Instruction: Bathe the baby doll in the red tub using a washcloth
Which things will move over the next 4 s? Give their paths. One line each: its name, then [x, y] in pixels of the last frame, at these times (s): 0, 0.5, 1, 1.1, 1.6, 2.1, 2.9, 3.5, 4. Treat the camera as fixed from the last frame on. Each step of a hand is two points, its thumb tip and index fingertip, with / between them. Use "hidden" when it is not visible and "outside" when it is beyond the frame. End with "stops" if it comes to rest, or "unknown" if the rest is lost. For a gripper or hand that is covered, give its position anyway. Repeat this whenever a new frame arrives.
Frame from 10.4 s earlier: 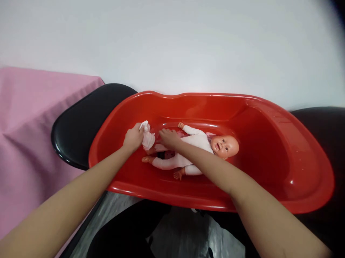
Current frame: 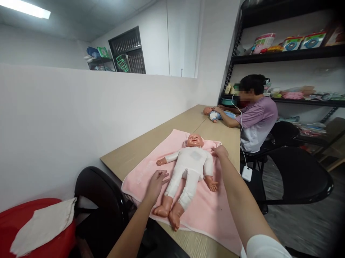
pink towel: [197, 197] [202, 201] [203, 202] [204, 202] [201, 195] [204, 206] stops
left hand: [167, 173]/[167, 175] [169, 175]/[170, 179] [169, 175]/[170, 179] [169, 175]/[170, 178] [166, 181]/[168, 180] [156, 194]/[160, 182] [173, 221]/[170, 203] [179, 231]/[176, 217] [184, 223]/[174, 204]
right hand: [212, 148]/[216, 149] [245, 142]/[247, 141] [234, 158]/[242, 161] [240, 163]/[246, 163] [230, 194]/[229, 191] [240, 250]/outside [222, 145]/[217, 150] [216, 152]/[213, 153] [213, 149]/[202, 153]

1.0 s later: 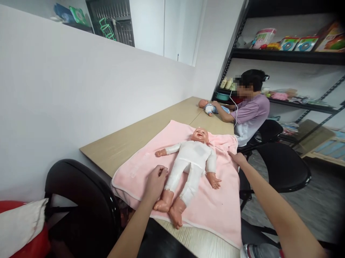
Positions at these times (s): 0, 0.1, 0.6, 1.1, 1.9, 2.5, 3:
left hand: [167, 168]/[167, 172] [167, 168]/[167, 171] [164, 175]/[166, 174] [152, 189]/[156, 175] [173, 217]/[169, 199] [180, 228]/[177, 213] [186, 219]/[174, 199]
right hand: [229, 151]/[235, 153] [234, 156]/[239, 156] [229, 186]/[226, 182] [239, 239]/outside [222, 137]/[217, 142] [213, 144]/[211, 145] [212, 142]/[200, 145]

